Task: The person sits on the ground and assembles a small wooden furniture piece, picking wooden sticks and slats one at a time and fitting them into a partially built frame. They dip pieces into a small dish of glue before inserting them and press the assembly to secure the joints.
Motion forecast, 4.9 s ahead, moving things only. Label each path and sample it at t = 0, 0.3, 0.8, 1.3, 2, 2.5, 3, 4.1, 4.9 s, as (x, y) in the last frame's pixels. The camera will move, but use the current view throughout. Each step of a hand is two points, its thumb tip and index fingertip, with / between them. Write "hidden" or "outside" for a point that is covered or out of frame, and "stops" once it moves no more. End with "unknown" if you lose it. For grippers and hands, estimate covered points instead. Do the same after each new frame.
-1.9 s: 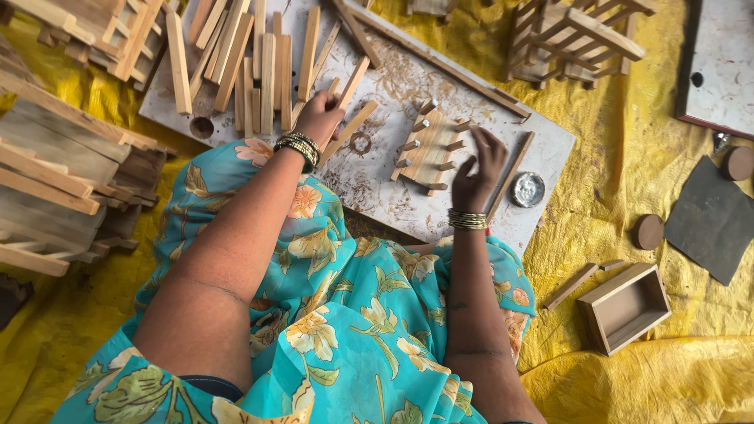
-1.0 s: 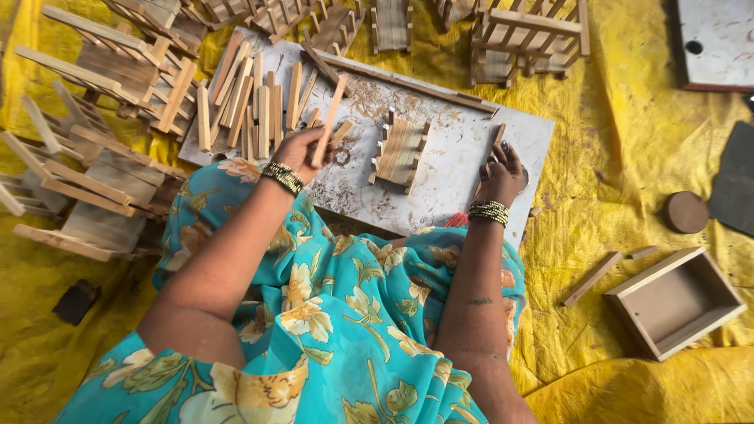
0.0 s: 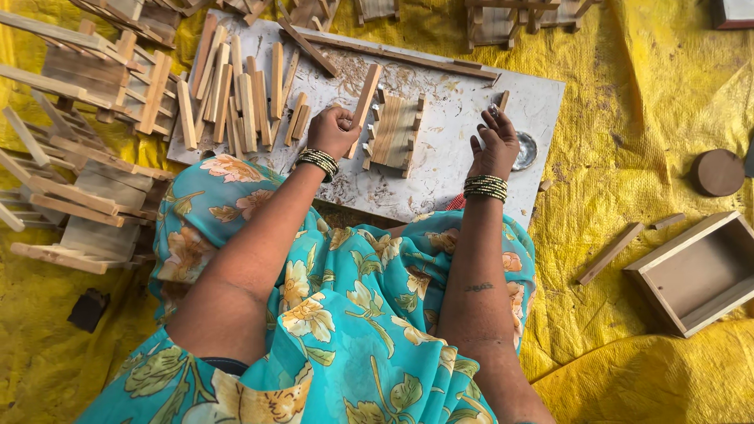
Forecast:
right hand: (482, 125)/(497, 101) (477, 127)/(491, 102) (476, 126)/(489, 101) (475, 127)/(488, 102) (473, 126)/(484, 101) (473, 130)/(484, 105) stops

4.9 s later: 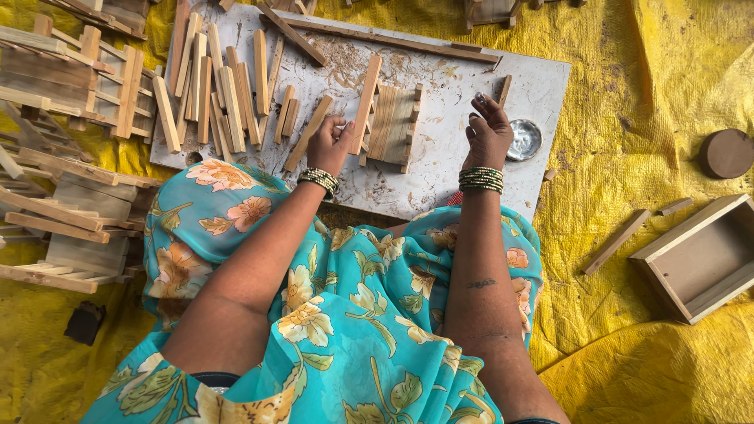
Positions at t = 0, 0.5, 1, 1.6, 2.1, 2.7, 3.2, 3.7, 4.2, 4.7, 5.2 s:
light wooden stick: (365, 104) (366, 104) (378, 110) (398, 126) stops
left hand: (357, 119)/(345, 118) (359, 120)/(356, 124) (354, 102)/(364, 79) (380, 114)/(388, 84) (388, 116)/(392, 85) (398, 118)/(399, 87) (399, 119)/(400, 87) (399, 119)/(401, 88) (398, 118)/(399, 86) (396, 119)/(400, 89) (385, 117)/(401, 93)
right hand: (471, 116)/(481, 91) (472, 115)/(481, 89) (468, 127)/(485, 97) (422, 114)/(443, 89) (415, 113)/(433, 88) (406, 115)/(429, 89) (406, 116)/(430, 90) (407, 116)/(430, 91) (407, 116)/(429, 89) (406, 116)/(431, 91) (408, 118)/(434, 94)

